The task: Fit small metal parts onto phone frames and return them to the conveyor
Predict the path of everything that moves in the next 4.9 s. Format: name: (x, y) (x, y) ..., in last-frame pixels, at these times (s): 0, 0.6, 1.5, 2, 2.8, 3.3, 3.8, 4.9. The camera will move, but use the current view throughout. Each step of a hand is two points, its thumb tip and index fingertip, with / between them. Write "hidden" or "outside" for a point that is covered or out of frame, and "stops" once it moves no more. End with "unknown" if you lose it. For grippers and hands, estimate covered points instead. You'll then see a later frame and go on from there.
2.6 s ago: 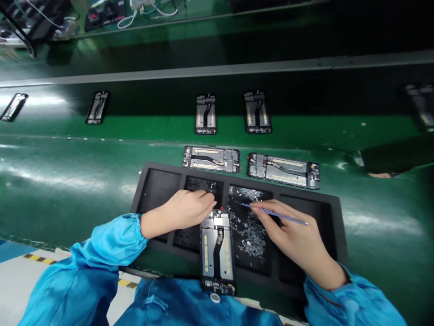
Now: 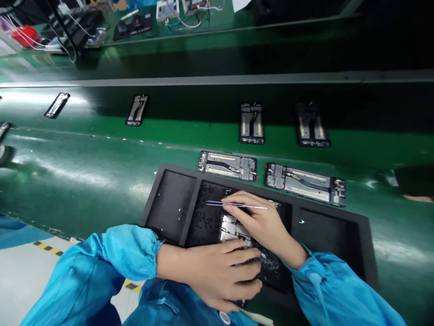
purple tweezers: (237, 205) (229, 210) (281, 215) (263, 214) (320, 202) hidden hidden (290, 228)
black and silver phone frame: (234, 256) (233, 260) (236, 265) (236, 262) (237, 264) (235, 253) (229, 241) (238, 268)
black and silver phone frame: (252, 122) (252, 122) (252, 122) (252, 122) (252, 122) (252, 122) (386, 87) (281, 110)
left hand: (246, 310)/(259, 284) (246, 310)/(260, 285) (226, 223)/(230, 221) (223, 214)/(232, 221) (225, 215)/(229, 221) (214, 222)/(215, 203) (216, 240)/(224, 205) (244, 242)/(244, 221)
right hand: (227, 204)/(223, 204) (221, 209)/(218, 209) (268, 210)/(260, 215) (249, 212)/(245, 215) (306, 194)/(296, 184) (338, 138)/(333, 143) (316, 122)/(339, 115) (278, 221)/(267, 233)

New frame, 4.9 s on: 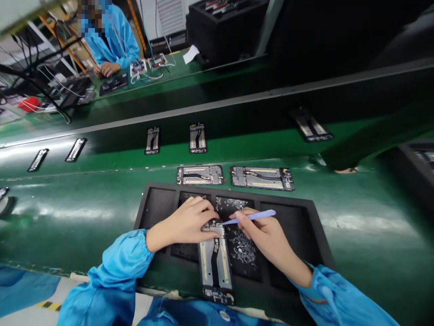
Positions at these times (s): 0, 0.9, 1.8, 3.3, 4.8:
purple tweezers: (248, 217) (245, 214) (248, 209) (217, 216) (220, 202)
left hand: (221, 240)/(219, 221) (222, 231)/(219, 221) (242, 295)/(236, 273) (239, 316)/(238, 279) (236, 314)/(240, 284)
right hand: (235, 214)/(236, 227) (236, 208)/(235, 204) (237, 206)/(237, 208) (208, 218)/(206, 221) (210, 204)/(208, 205)

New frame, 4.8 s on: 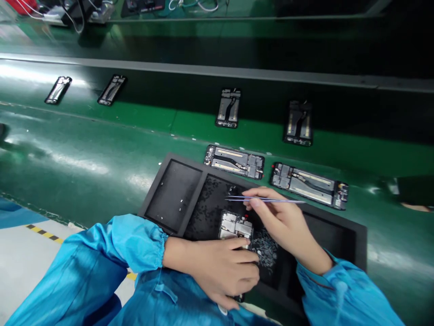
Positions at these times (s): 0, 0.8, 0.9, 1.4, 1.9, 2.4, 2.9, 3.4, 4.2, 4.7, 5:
purple tweezers: (264, 199) (241, 208) (242, 207) (284, 227) (282, 228) (283, 228) (338, 233) (345, 232) (325, 244) (314, 249) (287, 257)
black and silver phone frame: (233, 254) (235, 260) (234, 259) (243, 261) (249, 264) (250, 266) (252, 267) (252, 264) (250, 258) (250, 258) (252, 262)
left hand: (248, 313)/(253, 282) (240, 311)/(238, 297) (243, 309)/(241, 296) (236, 202)/(234, 207) (232, 215)/(237, 216) (235, 214)/(236, 211) (236, 215)/(235, 211) (233, 213)/(234, 213) (237, 215)/(234, 213) (237, 214)/(234, 213) (240, 212)/(235, 213)
right hand: (251, 198)/(243, 197) (231, 208)/(226, 211) (233, 206)/(228, 212) (267, 215)/(278, 226) (274, 216)/(282, 233) (276, 217)/(282, 232) (324, 217)/(334, 235) (330, 215)/(339, 225) (309, 236)/(305, 233) (297, 242)/(293, 237) (299, 257)/(274, 243)

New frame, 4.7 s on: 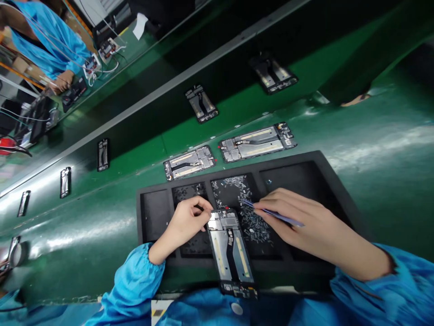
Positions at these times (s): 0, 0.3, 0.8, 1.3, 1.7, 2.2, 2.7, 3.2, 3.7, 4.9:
purple tweezers: (273, 213) (260, 232) (303, 198) (308, 196) (310, 194) (307, 195) (333, 206) (220, 193) (218, 196) (217, 181)
black and silver phone frame: (231, 253) (232, 258) (234, 261) (225, 249) (161, 119) stops
black and silver phone frame: (103, 154) (103, 154) (103, 154) (103, 154) (103, 154) (114, 150) (209, 224) (229, 243) (236, 245) (232, 248)
left hand: (211, 214)/(211, 213) (211, 211)/(211, 213) (254, 280)/(222, 244) (227, 244)/(210, 209) (178, 120)/(167, 109) (124, 145)/(115, 144) (215, 236)/(186, 211) (239, 257)/(221, 222) (232, 252)/(223, 218) (231, 252)/(225, 212)
right hand: (260, 214)/(251, 212) (267, 227)/(246, 224) (287, 196)/(278, 205) (295, 194)/(286, 201) (301, 194)/(285, 200) (296, 195)/(284, 203) (309, 201)/(295, 206) (212, 196)/(210, 201) (210, 201)/(209, 205) (206, 188)/(205, 189)

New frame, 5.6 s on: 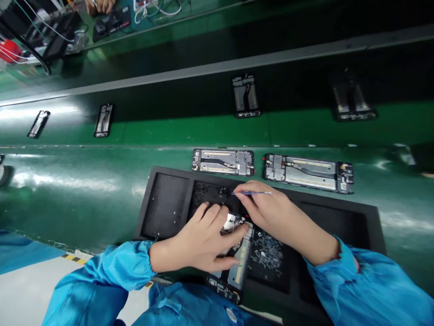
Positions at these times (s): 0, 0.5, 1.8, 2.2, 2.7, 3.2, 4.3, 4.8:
purple tweezers: (250, 193) (251, 191) (271, 209) (252, 210) (255, 203) (274, 190) (289, 233) (291, 227)
black and silver phone frame: (231, 258) (231, 258) (236, 262) (235, 261) (237, 262) (246, 273) (226, 98) (231, 109)
black and silver phone frame: (104, 120) (104, 120) (104, 120) (104, 120) (104, 120) (104, 120) (104, 120) (150, 118)
left hand: (241, 263)/(247, 225) (237, 258)/(242, 226) (226, 239)/(225, 221) (227, 238)/(226, 219) (226, 236)/(226, 215) (224, 246)/(219, 218) (205, 109)/(190, 85) (146, 122)/(125, 114)
right hand: (239, 195)/(235, 197) (239, 194)/(235, 198) (245, 209)/(248, 219) (233, 209)/(238, 218) (236, 203)/(239, 207) (269, 183)/(258, 194) (279, 233)/(269, 229) (279, 226)/(271, 225)

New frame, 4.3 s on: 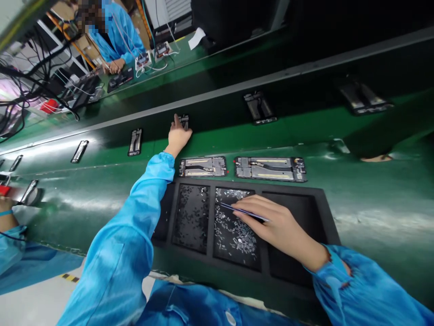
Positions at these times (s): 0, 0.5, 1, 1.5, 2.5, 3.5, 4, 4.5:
purple tweezers: (244, 213) (246, 209) (249, 205) (243, 201) (212, 195) (217, 192) (235, 180) (237, 179)
black and silver phone frame: (136, 141) (139, 141) (168, 191) (205, 236) (210, 240) stops
left hand: (189, 130)/(176, 115) (146, 144)/(131, 140) (173, 204)/(154, 184) (217, 259)/(197, 226) (218, 246)/(215, 214) (218, 244)/(215, 216) stops
right hand: (238, 214)/(230, 211) (238, 209)/(234, 210) (239, 206)/(236, 208) (231, 202)/(231, 207) (202, 195)/(205, 201) (207, 194)/(209, 198) (222, 182)/(220, 182) (224, 180)/(223, 181)

